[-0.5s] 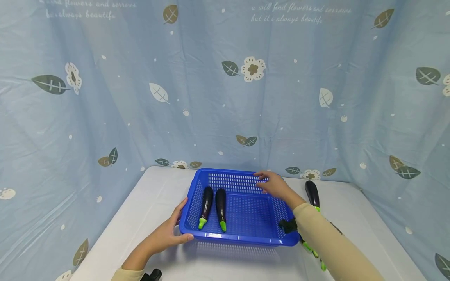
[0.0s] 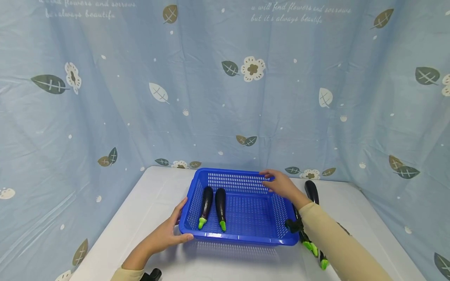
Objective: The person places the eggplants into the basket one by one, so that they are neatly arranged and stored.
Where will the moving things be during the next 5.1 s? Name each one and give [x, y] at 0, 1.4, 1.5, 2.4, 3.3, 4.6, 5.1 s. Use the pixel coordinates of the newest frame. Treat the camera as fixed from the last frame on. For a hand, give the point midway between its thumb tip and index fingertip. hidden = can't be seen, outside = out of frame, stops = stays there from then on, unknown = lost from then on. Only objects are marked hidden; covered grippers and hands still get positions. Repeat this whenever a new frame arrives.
right hand: [261, 180] [275, 180] [276, 180] [287, 182] [295, 191] [318, 206] [325, 212]

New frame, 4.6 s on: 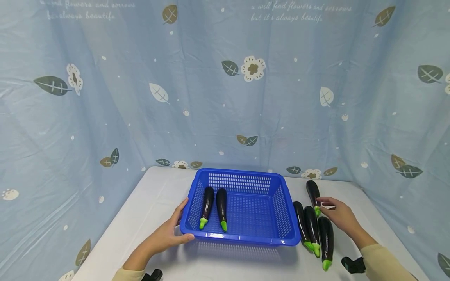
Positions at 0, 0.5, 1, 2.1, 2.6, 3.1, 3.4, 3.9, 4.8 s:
dark purple eggplant with green stem: [327, 241] [327, 241] [327, 241] [326, 242] [326, 241] [328, 239] [327, 238] [326, 234] [318, 227]
right hand: [320, 206] [326, 212] [327, 219] [323, 223] [324, 223] [325, 221] [325, 219] [324, 216] [316, 208]

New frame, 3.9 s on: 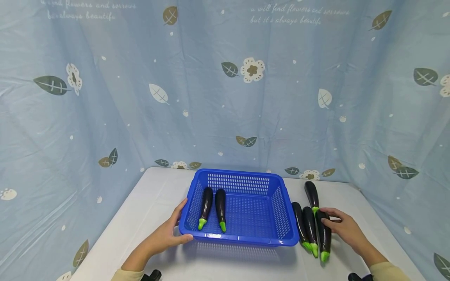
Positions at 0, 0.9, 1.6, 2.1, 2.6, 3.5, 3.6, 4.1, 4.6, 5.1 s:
dark purple eggplant with green stem: [325, 234] [317, 227] [311, 220] [308, 215] [306, 211] [299, 205] [298, 205] [291, 202] [285, 198] [278, 197]
right hand: [322, 216] [315, 209] [308, 203] [306, 198] [303, 194] [296, 187] [295, 187] [288, 184] [281, 180] [275, 180]

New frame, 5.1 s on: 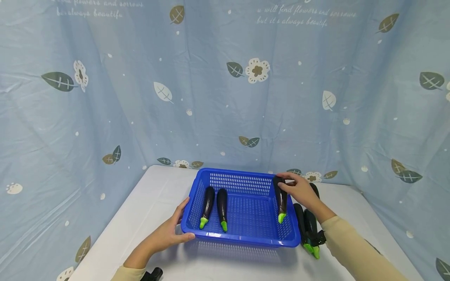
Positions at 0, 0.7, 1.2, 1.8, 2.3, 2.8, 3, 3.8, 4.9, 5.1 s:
dark purple eggplant with green stem: [281, 197] [272, 194] [262, 195] [251, 198] [245, 202] [241, 206] [239, 207] [234, 209] [230, 210] [231, 210]
right hand: [278, 180] [269, 177] [258, 178] [247, 182] [239, 187] [234, 191] [233, 192] [229, 196] [227, 199] [228, 199]

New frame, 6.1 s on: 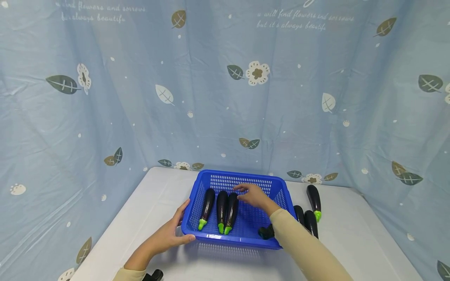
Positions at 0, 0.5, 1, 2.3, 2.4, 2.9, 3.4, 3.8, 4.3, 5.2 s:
right hand: [234, 196] [239, 192] [248, 190] [263, 187] [264, 187] [270, 185] [278, 187] [283, 188] [290, 191] [302, 202]

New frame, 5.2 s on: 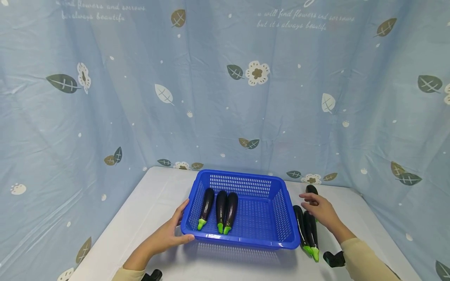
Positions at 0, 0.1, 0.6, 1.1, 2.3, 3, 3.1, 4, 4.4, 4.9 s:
dark purple eggplant with green stem: [311, 233] [311, 233] [311, 233] [311, 233] [311, 234] [312, 234] [312, 234] [315, 230] [315, 226] [314, 224]
right hand: [302, 202] [303, 203] [307, 209] [310, 215] [307, 218] [308, 218] [308, 218] [311, 213] [312, 210] [312, 209]

